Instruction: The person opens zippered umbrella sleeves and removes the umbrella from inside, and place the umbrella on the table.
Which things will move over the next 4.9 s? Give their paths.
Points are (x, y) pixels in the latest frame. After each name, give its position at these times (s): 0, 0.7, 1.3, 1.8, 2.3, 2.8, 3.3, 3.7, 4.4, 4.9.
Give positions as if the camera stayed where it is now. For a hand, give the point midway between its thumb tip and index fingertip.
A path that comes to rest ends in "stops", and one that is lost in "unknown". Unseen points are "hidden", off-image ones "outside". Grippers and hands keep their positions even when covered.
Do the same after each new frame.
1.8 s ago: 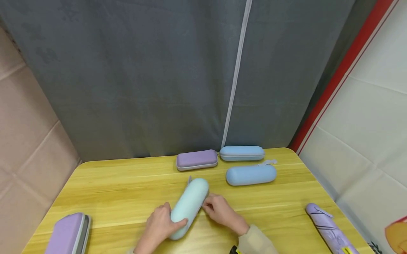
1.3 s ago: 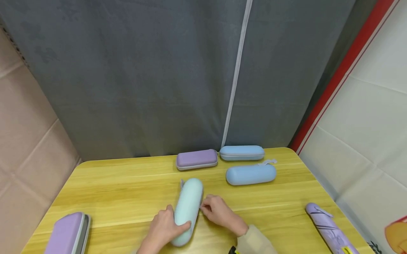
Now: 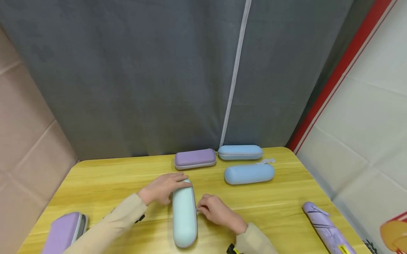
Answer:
mint green zippered umbrella case: (184, 213) (189, 214) (192, 211) (195, 208) (197, 203) (197, 197) (194, 195) (194, 196) (193, 197) (192, 208)
left hand: (179, 192) (180, 195) (179, 198) (179, 198) (179, 198) (179, 198) (175, 197) (175, 198) (175, 200) (175, 194)
right hand: (196, 212) (203, 219) (214, 221) (219, 227) (220, 226) (214, 217) (209, 212) (197, 214) (191, 206) (203, 212)

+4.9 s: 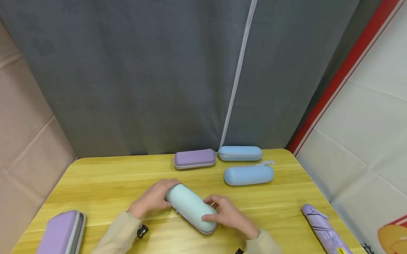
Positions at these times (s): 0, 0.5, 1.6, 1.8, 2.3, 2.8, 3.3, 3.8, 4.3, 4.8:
mint green zippered umbrella case: (191, 208) (186, 211) (185, 212) (183, 212) (179, 210) (177, 210) (180, 212) (181, 212) (179, 212) (159, 215)
mint green folded umbrella: hidden hidden hidden hidden (188, 210) (188, 211) (193, 209) (195, 208) (199, 206) (222, 210)
left hand: (175, 194) (183, 188) (184, 197) (182, 196) (176, 194) (175, 194) (177, 195) (176, 196) (172, 197) (152, 200)
right hand: (202, 212) (192, 226) (198, 212) (197, 210) (189, 196) (186, 196) (189, 195) (192, 195) (200, 193) (222, 196)

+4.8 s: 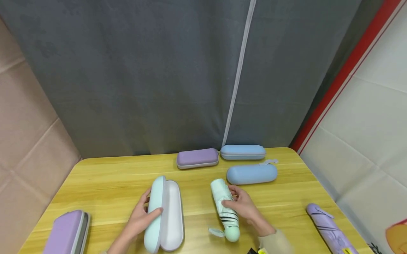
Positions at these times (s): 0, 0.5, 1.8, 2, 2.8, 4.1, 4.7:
mint green zippered umbrella case: (162, 214) (134, 219) (97, 227) (93, 227) (86, 226) (82, 227) (82, 227)
mint green folded umbrella: (225, 210) (258, 222) (315, 228) stops
purple zippered umbrella case: (68, 234) (68, 234) (54, 236) (49, 237) stops
left hand: (155, 200) (125, 207) (90, 223) (87, 225) (98, 223) (160, 171) unknown
right hand: (225, 196) (258, 208) (316, 224) (317, 225) (309, 221) (230, 170) unknown

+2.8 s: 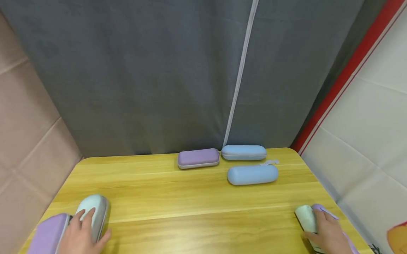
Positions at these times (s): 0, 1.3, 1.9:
left hand: (99, 222) (161, 171) unknown
right hand: (309, 222) (231, 171) unknown

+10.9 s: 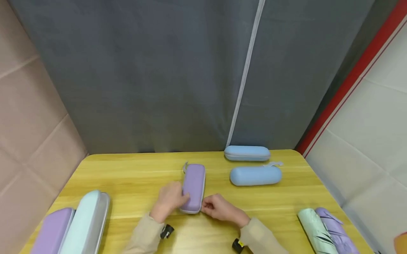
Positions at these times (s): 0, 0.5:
left hand: (184, 194) (189, 170)

